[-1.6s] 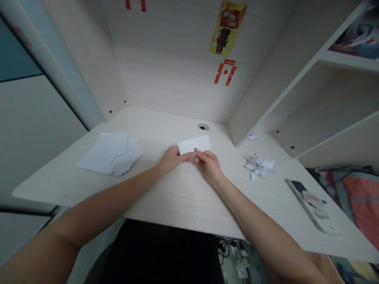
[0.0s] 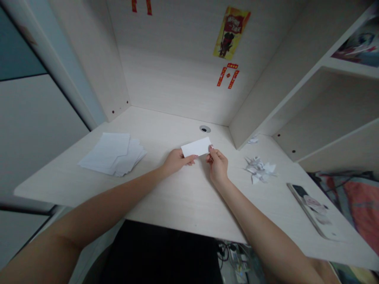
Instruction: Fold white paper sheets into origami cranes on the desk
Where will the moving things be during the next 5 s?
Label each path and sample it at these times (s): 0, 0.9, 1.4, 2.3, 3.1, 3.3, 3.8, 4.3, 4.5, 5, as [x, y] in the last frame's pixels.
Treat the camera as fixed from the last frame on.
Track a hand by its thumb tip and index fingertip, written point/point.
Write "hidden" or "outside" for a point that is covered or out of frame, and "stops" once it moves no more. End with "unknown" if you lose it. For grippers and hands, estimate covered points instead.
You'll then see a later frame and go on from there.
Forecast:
left hand: [197, 158]/[196, 158] [194, 152]/[192, 154] [194, 153]/[192, 156] [193, 152]/[191, 154] [192, 152]/[191, 157] [191, 151]/[192, 158] [188, 145]/[191, 156] [189, 146]/[189, 152] [188, 145]/[188, 152] [186, 143]/[186, 150]
right hand: [211, 147]/[210, 156] [200, 152]/[198, 160] [198, 153]/[198, 162] [199, 152]/[199, 160] [198, 153]/[197, 161] [197, 153]/[197, 162] [196, 154]/[196, 162] [198, 152]/[197, 158] [198, 152]/[197, 158] [205, 149]/[200, 153]

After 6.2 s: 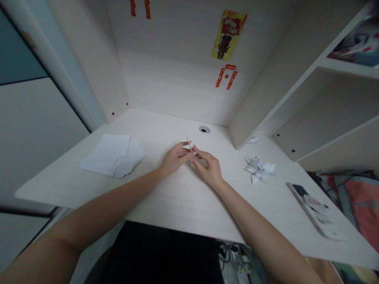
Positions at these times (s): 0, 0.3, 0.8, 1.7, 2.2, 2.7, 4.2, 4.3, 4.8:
left hand: [194, 154]/[192, 144] [193, 153]/[193, 143] [189, 152]/[193, 150] [185, 147]/[185, 143] [191, 149]/[186, 136] [190, 149]/[189, 144] [190, 150]/[189, 149] [190, 149]/[190, 149] [192, 151]/[185, 155]
right hand: [192, 161]/[192, 147] [196, 156]/[194, 147] [202, 155]/[204, 142] [192, 162]/[194, 148] [202, 151]/[199, 155] [199, 153]/[202, 145] [196, 155]/[196, 156] [194, 156]/[196, 160] [198, 153]/[198, 159]

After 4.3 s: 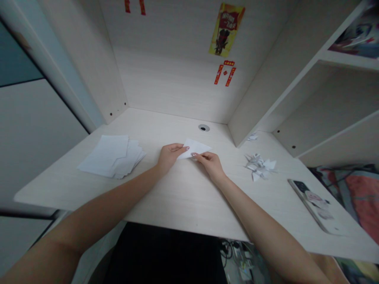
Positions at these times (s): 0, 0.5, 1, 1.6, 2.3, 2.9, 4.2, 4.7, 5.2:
white folded paper sheet: [193, 148] [193, 148] [191, 149] [194, 152] [194, 151] [189, 144] [186, 160] [181, 153] [178, 148]
left hand: [189, 148]/[189, 148] [191, 150]/[185, 154] [195, 157]/[193, 160] [196, 161]/[196, 161] [196, 160]/[195, 160] [192, 151]/[192, 149] [191, 152]/[189, 154] [183, 143]/[183, 146] [176, 138]/[177, 140]
right hand: [194, 155]/[195, 159] [197, 152]/[198, 158] [198, 152]/[199, 158] [213, 145]/[211, 154] [213, 145]/[212, 154] [195, 154]/[193, 152] [192, 157]/[194, 164] [190, 160]/[193, 167] [196, 154]/[196, 161]

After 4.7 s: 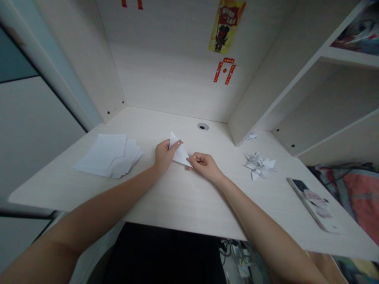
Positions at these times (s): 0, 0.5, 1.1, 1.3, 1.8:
left hand: [182, 143]/[182, 145] [175, 137]/[176, 139] [177, 138]/[176, 143] [180, 140]/[180, 144] [183, 141]/[188, 139]
right hand: [189, 159]/[192, 167] [195, 154]/[195, 161] [207, 147]/[203, 147] [189, 161]/[191, 146] [199, 150]/[195, 151]

